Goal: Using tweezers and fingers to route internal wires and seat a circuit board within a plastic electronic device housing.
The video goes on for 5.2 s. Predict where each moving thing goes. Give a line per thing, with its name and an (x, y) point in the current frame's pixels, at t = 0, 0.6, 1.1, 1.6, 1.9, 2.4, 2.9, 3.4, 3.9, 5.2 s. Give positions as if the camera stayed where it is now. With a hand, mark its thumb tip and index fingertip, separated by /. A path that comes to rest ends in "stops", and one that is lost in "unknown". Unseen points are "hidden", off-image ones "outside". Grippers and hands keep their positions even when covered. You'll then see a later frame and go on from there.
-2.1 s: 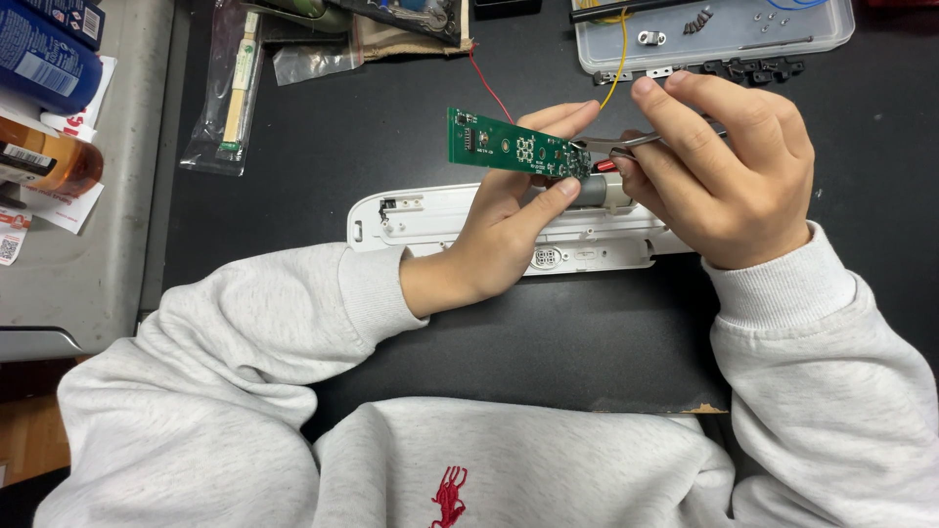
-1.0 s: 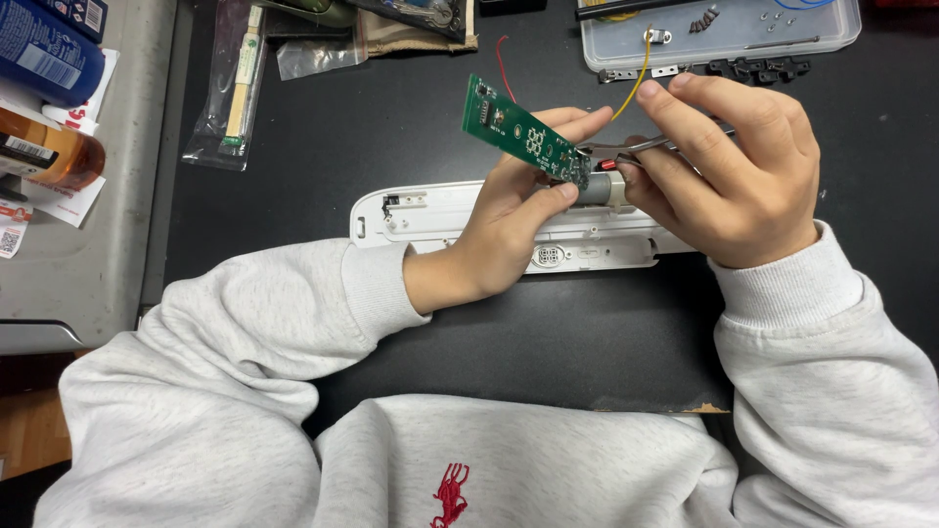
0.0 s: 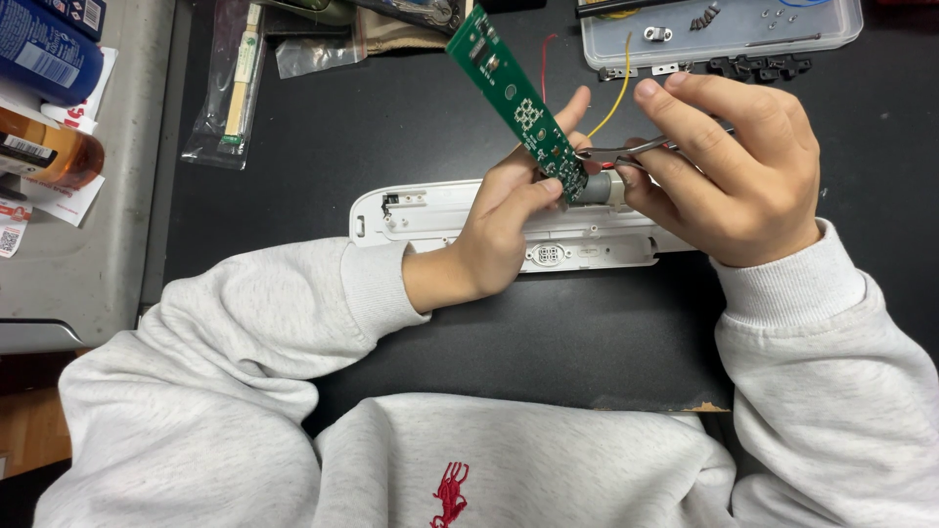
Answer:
green circuit board with wires: (521, 106) (550, 92) (554, 95) stops
small metal pliers with red handle: (638, 150) (634, 154) (633, 156) (632, 160) (632, 163) (630, 165) (628, 166) (628, 167) (629, 168) (618, 171)
right hand: (621, 164)/(657, 162) (620, 154)/(647, 162) (621, 153)/(657, 167) (625, 165)/(660, 172) (622, 166)/(660, 176) (616, 167)/(659, 180) (613, 170)/(659, 182) (614, 172)/(656, 182) (613, 175)/(654, 182) (613, 173)/(636, 182)

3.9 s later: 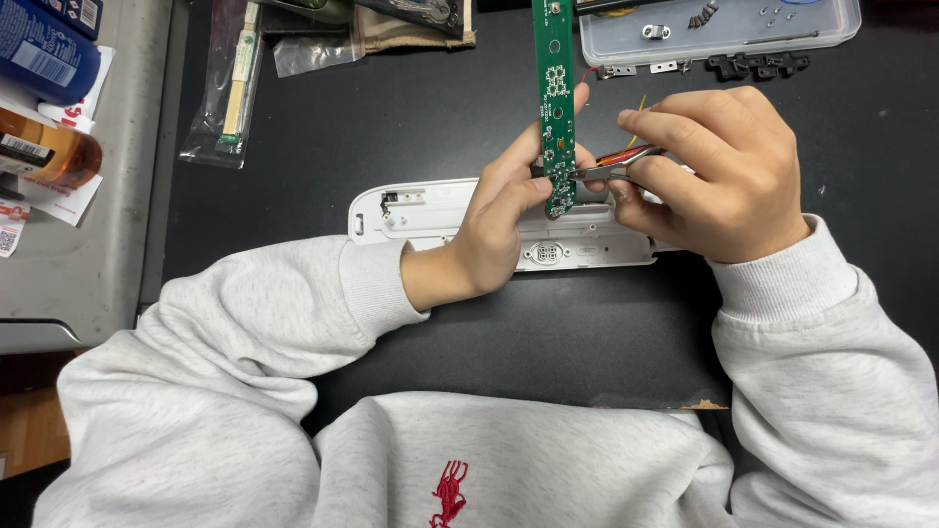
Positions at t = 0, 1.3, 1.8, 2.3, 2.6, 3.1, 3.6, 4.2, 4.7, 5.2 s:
green circuit board with wires: (555, 91) (557, 88) (558, 87) (568, 92) (578, 90) (577, 88) (577, 89) (577, 90) (577, 89) (564, 81)
left hand: (547, 179)/(581, 91) (552, 174)/(586, 88) (546, 185)/(581, 88) (552, 184)/(592, 100) (557, 183)/(589, 101) (559, 179)/(598, 106) (559, 178)/(592, 100) (549, 189)/(590, 100) (553, 184)/(594, 106) (556, 181)/(586, 92)

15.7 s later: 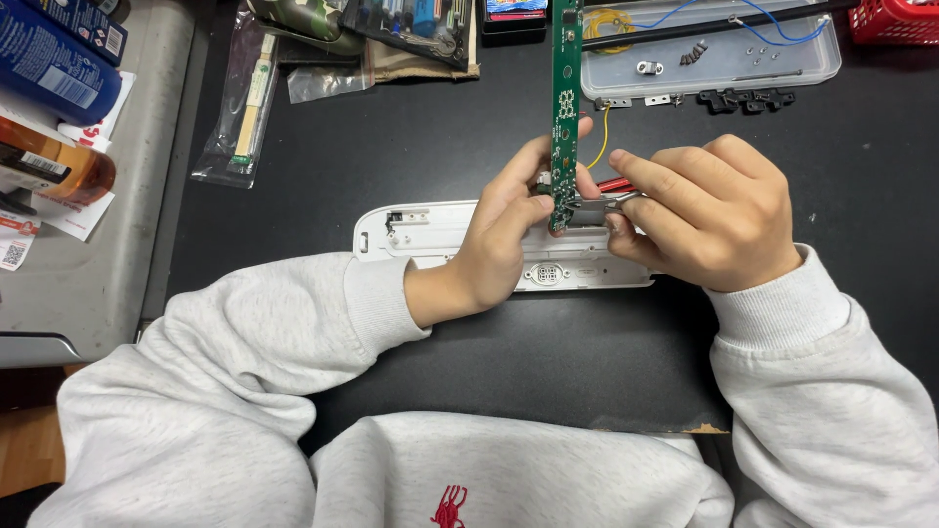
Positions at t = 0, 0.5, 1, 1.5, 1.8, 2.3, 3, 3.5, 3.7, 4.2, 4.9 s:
right hand: (611, 206)/(648, 215) (613, 205)/(653, 216) (612, 203)/(649, 217) (612, 207)/(648, 217) (610, 208)/(646, 216) (610, 212)/(646, 217) (607, 212)/(640, 216) (607, 213)/(644, 218) (607, 215)/(641, 217) (607, 216)/(638, 217) (606, 225)/(638, 219)

